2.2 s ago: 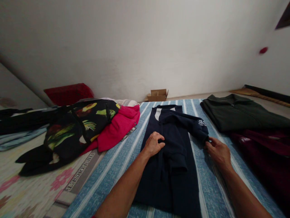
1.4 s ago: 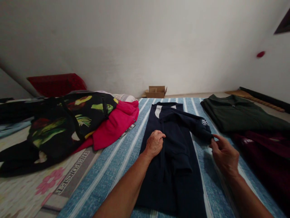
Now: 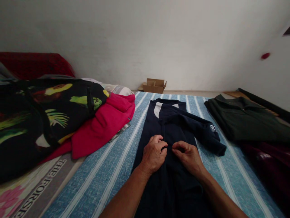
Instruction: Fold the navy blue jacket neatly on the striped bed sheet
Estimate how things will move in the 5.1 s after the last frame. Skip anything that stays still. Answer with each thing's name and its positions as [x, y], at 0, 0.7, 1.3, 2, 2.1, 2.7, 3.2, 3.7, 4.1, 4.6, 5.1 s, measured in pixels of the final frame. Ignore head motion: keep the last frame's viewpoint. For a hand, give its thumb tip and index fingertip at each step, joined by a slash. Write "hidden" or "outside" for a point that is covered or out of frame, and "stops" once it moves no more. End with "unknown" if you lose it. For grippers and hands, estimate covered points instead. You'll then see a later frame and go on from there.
navy blue jacket: [171, 150] [170, 145] [170, 145] [170, 142] [171, 142] [169, 137] [167, 135] [169, 136] stops
left hand: [165, 149]/[169, 148] [163, 148]/[167, 146] [162, 148]/[167, 147] [165, 142]/[168, 143] [168, 134]/[170, 134] [168, 121]/[171, 116] [168, 120]/[171, 113] [168, 118]/[168, 112] [167, 117]/[168, 112] [169, 120]/[168, 112] [169, 120]/[169, 113]
right hand: [173, 150]/[171, 150] [172, 149]/[171, 150] [172, 149]/[170, 150] [172, 148]/[170, 150] [173, 148]/[170, 150] [172, 146]/[170, 149] [178, 118]/[172, 115] [178, 119]/[175, 116] [176, 119]/[174, 118] [174, 120]/[172, 119] [172, 120]/[171, 119]

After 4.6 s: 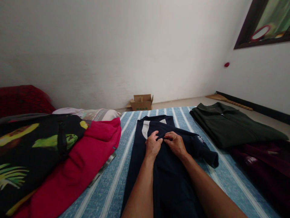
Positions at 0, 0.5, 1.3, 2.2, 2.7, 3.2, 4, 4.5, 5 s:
navy blue jacket: [163, 160] [163, 161] [164, 162] [168, 177] [170, 186] [174, 193] [170, 196] [171, 192] [171, 189]
left hand: [161, 139]/[158, 131] [160, 139]/[159, 131] [160, 139]/[160, 132] [159, 136]/[158, 130] [162, 146]/[163, 139] [172, 204]/[177, 193] [173, 204]/[177, 195] [180, 199]/[179, 200] [180, 200]/[178, 201]

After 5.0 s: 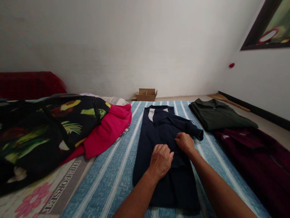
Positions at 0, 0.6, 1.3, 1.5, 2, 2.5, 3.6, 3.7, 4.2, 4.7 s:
left hand: [172, 153]/[171, 154] [172, 155]/[171, 154] [171, 153]/[171, 155] [161, 149]/[163, 150] [155, 151]/[157, 155] [154, 147]/[155, 152] [152, 142]/[154, 142] [153, 141]/[155, 141] [155, 140]/[155, 143] [153, 138]/[154, 141]
right hand: [177, 139]/[176, 140] [172, 139]/[169, 140] [163, 140]/[162, 141] [163, 141]/[161, 141] [162, 146]/[160, 144] [161, 148]/[159, 147] [159, 145]/[157, 144] stops

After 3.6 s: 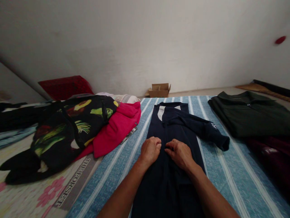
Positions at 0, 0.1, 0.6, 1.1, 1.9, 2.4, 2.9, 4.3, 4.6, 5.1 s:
navy blue jacket: [174, 153] [173, 153] [173, 153] [173, 153] [173, 153] [173, 154] [173, 154] [173, 159] [172, 156] [172, 150]
left hand: [159, 144]/[162, 145] [161, 143]/[162, 143] [163, 142]/[163, 145] [160, 140]/[162, 143] [158, 135]/[159, 137] [159, 137]/[161, 137] [153, 136]/[155, 139] outside [156, 139]/[159, 140] [158, 137]/[159, 139]

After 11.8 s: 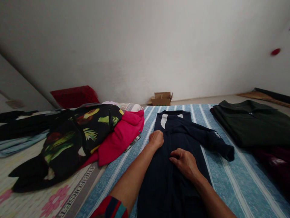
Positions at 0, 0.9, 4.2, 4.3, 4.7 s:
navy blue jacket: [175, 159] [176, 158] [178, 169] [178, 168] [176, 161]

